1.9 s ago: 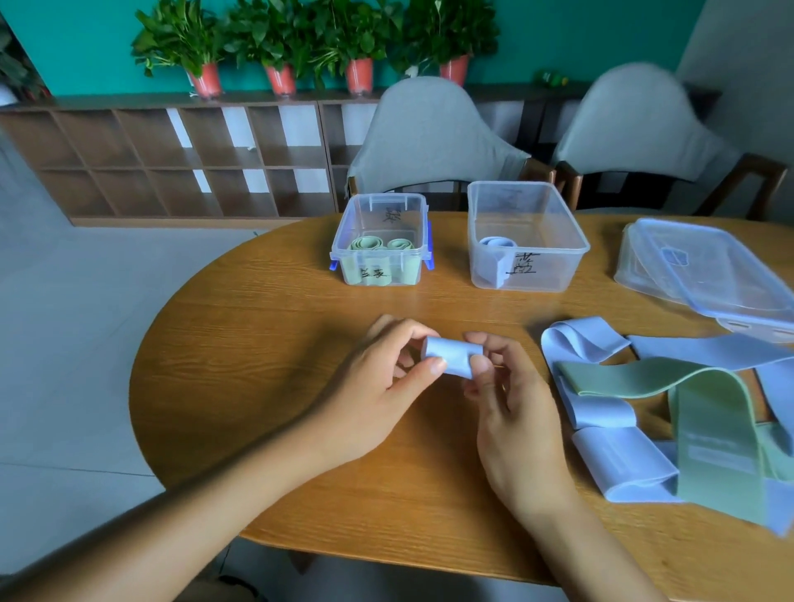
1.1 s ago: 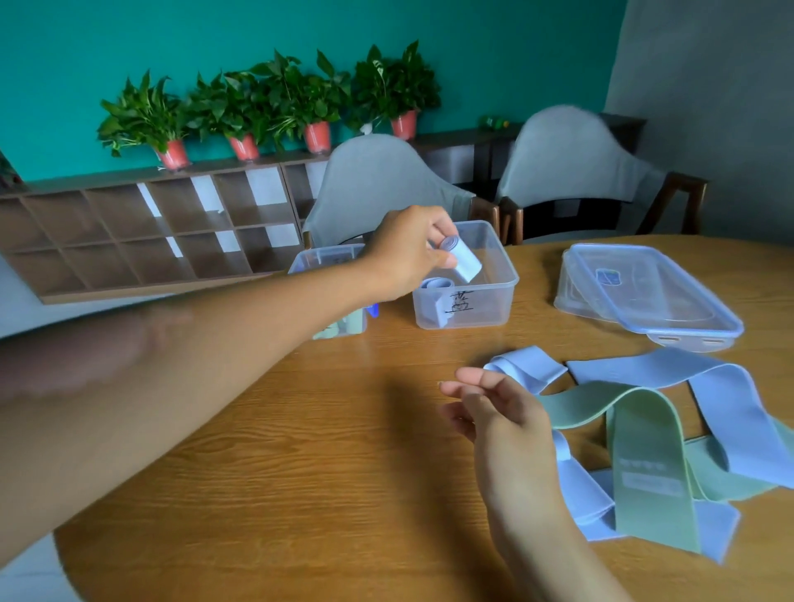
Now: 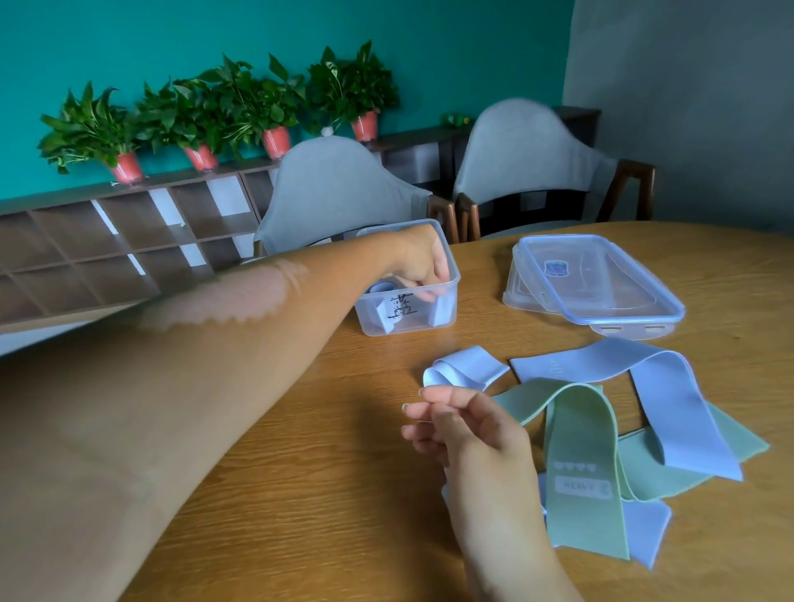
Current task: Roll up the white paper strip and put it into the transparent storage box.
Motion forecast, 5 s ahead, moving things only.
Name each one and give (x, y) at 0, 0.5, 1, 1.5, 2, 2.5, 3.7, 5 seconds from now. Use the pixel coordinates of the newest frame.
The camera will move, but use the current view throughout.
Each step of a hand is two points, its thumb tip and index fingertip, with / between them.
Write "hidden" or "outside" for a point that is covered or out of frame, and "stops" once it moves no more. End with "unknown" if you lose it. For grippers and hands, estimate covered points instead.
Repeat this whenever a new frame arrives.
pale blue-white strip: (460, 371) (460, 371) (460, 371) (460, 371) (460, 371) (452, 401) (334, 441) (314, 449)
left hand: (433, 291)/(444, 287) (431, 289)/(443, 284) (429, 289)/(442, 283) (444, 244)/(439, 252) (483, 383)/(461, 370) (464, 354)/(459, 352) (297, 288)/(294, 297) (292, 426)/(302, 422)
right hand: (440, 407)/(419, 398) (441, 408)/(421, 398) (439, 409)/(418, 399) (459, 403)/(437, 394) (505, 398)/(488, 385) (512, 392)/(495, 382) (306, 462)/(310, 425) (340, 513)/(340, 501)

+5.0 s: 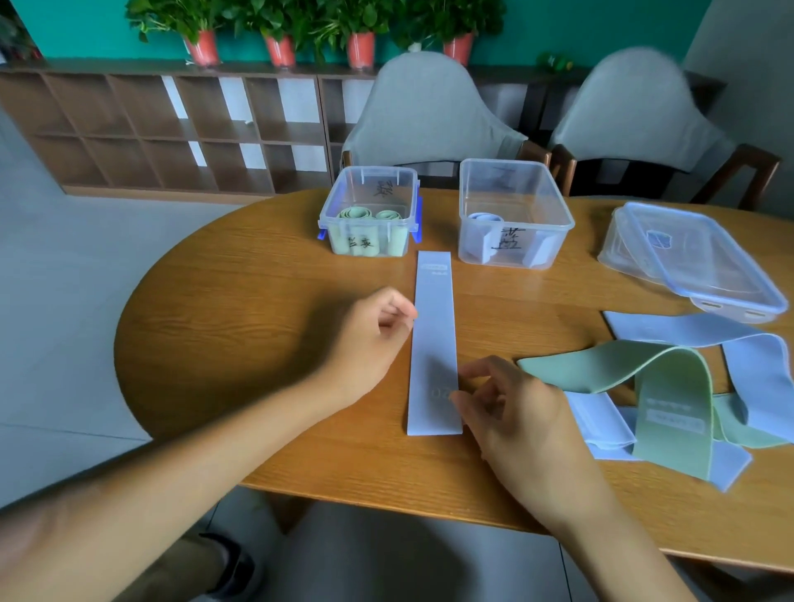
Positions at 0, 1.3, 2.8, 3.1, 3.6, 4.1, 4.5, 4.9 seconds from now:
pale blue-white strip: (434, 341) (423, 345) hidden (423, 351) (425, 346) (428, 338) (430, 325) (426, 325)
left hand: (405, 321)/(415, 320) (419, 425)/(408, 429) unknown
right hand: (458, 393)/(459, 384) (438, 431)/(443, 434) unknown

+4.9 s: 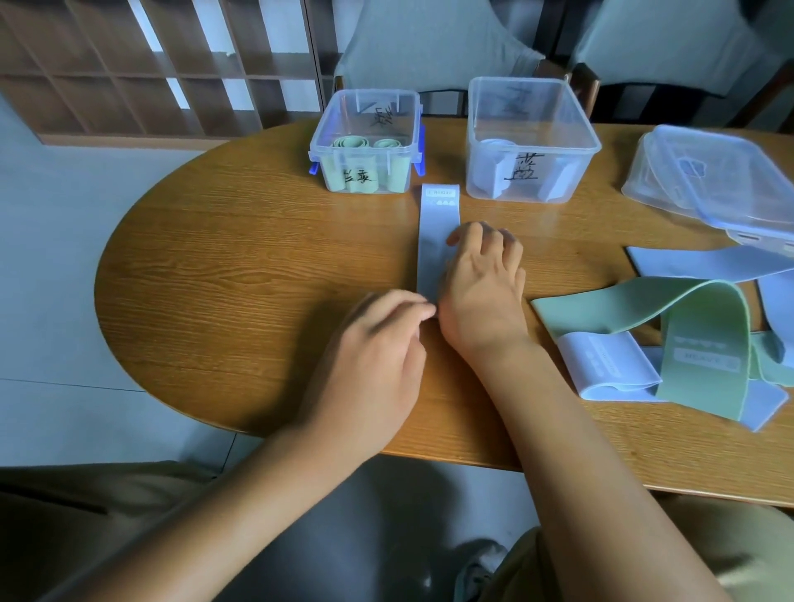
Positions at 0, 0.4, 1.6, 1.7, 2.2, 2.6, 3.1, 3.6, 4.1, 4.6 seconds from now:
pale blue-white strip: (434, 258) (439, 261) (443, 236) (444, 236) (441, 238) (430, 280) (436, 296) (436, 298) (434, 304) (436, 297)
left hand: (398, 329)/(422, 309) (435, 343)/(442, 303) (465, 270)/(455, 217) (460, 273)/(454, 215) (428, 265)/(426, 251) (420, 311)/(418, 297) (421, 320)/(416, 289) (408, 355)/(414, 299) (402, 367)/(419, 306) (420, 372)/(439, 311)
right hand: (459, 278)/(455, 248) (481, 259)/(479, 228) (483, 270)/(454, 234) (475, 273)/(446, 239) (476, 270)/(461, 240) (483, 319)/(467, 289) (475, 337)/(461, 308) (463, 349)/(466, 311) (472, 348)/(470, 315) (472, 343)/(465, 314)

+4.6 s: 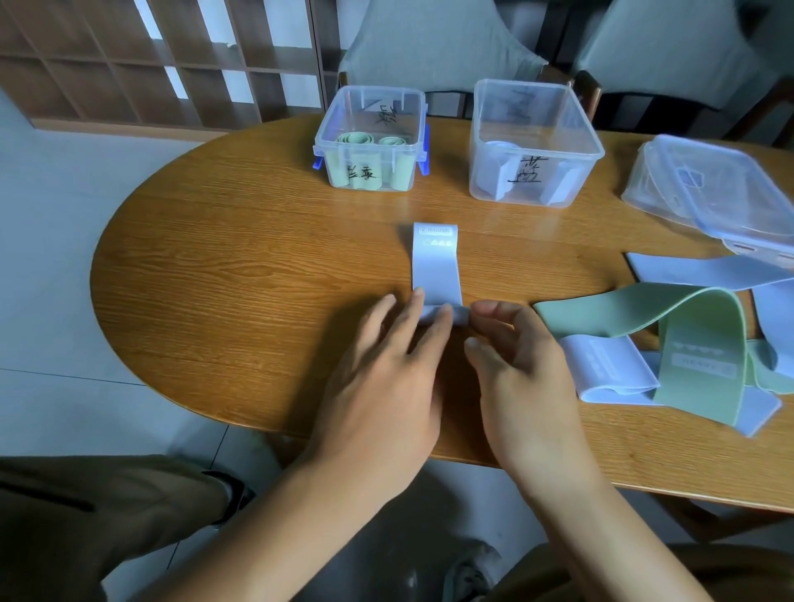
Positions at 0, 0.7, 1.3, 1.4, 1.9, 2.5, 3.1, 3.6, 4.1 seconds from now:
pale blue-white strip: (439, 295) (440, 275) (437, 260) (435, 257) (432, 260) (322, 311) (314, 307) (320, 289) (335, 276)
left hand: (422, 370)/(442, 310) (446, 308)/(444, 246) (441, 289)/(447, 214) (438, 283)/(432, 207) (411, 278)/(409, 260) (306, 325)/(297, 311) (301, 325)/(306, 302) (307, 317)/(299, 277) (325, 296)/(318, 263)
right hand: (474, 343)/(468, 314) (463, 325)/(465, 297) (455, 300)/(461, 255) (455, 296)/(458, 254) (438, 306)/(449, 249) (344, 369)/(348, 302) (324, 360)/(316, 325) (323, 322)/(344, 277) (322, 298)/(347, 247)

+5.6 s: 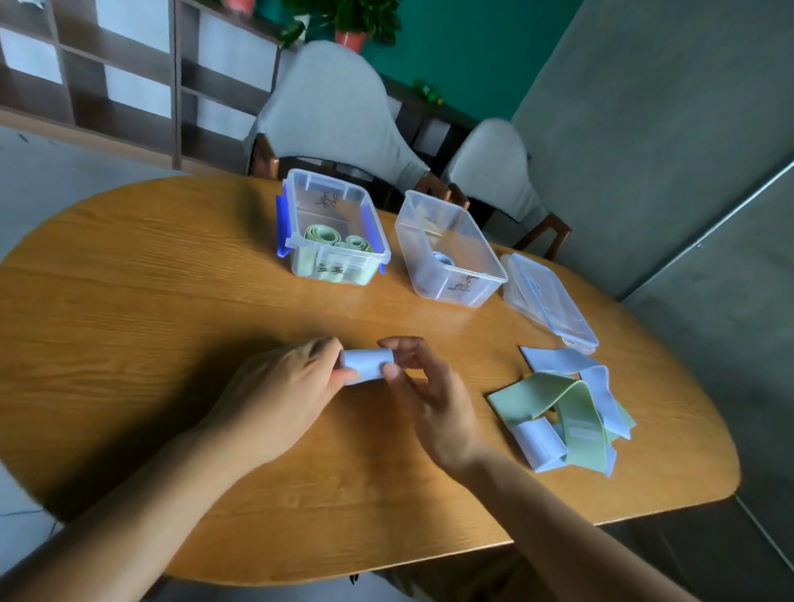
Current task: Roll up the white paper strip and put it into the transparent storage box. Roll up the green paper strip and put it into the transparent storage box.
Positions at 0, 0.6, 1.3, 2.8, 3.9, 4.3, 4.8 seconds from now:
pale blue-white strip: (366, 365) (478, 245) (473, 265) (463, 275) (457, 286) stops
left hand: (358, 374)/(326, 378) (356, 366)/(349, 369) (352, 358)/(342, 368) (347, 377)/(331, 385) (348, 374)/(329, 388) (350, 376)/(329, 387) (361, 385)/(333, 394)
right hand: (388, 365)/(383, 348) (498, 235)/(489, 228) (477, 260)/(473, 251) (463, 267)/(459, 258) (473, 249)/(466, 246) (493, 267)/(482, 264) (481, 416)/(492, 386)

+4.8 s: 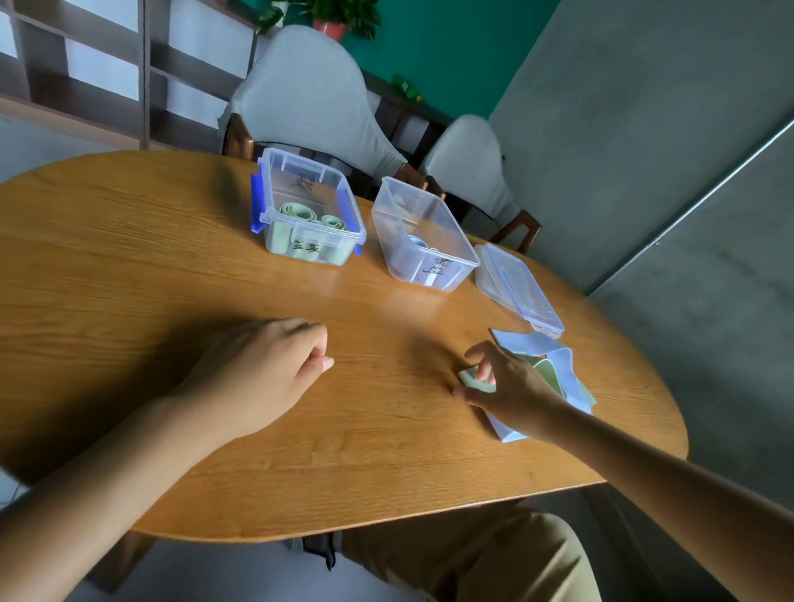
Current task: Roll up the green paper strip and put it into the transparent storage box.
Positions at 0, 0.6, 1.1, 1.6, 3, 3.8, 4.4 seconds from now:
green strip: (541, 369) (467, 360) (392, 398) (337, 338) (246, 352) (227, 357) (229, 370)
left hand: (335, 354)/(306, 362) (347, 354)/(321, 365) (362, 331)/(362, 332) (280, 283)/(281, 286) (190, 278)/(205, 256) (231, 407)/(235, 396) (250, 466)/(241, 463)
right hand: (452, 390)/(463, 362) (467, 327)/(454, 301) (381, 320)/(365, 283) (330, 353)/(337, 305) (302, 393)/(296, 371) (278, 414)/(274, 375) (281, 466)/(281, 454)

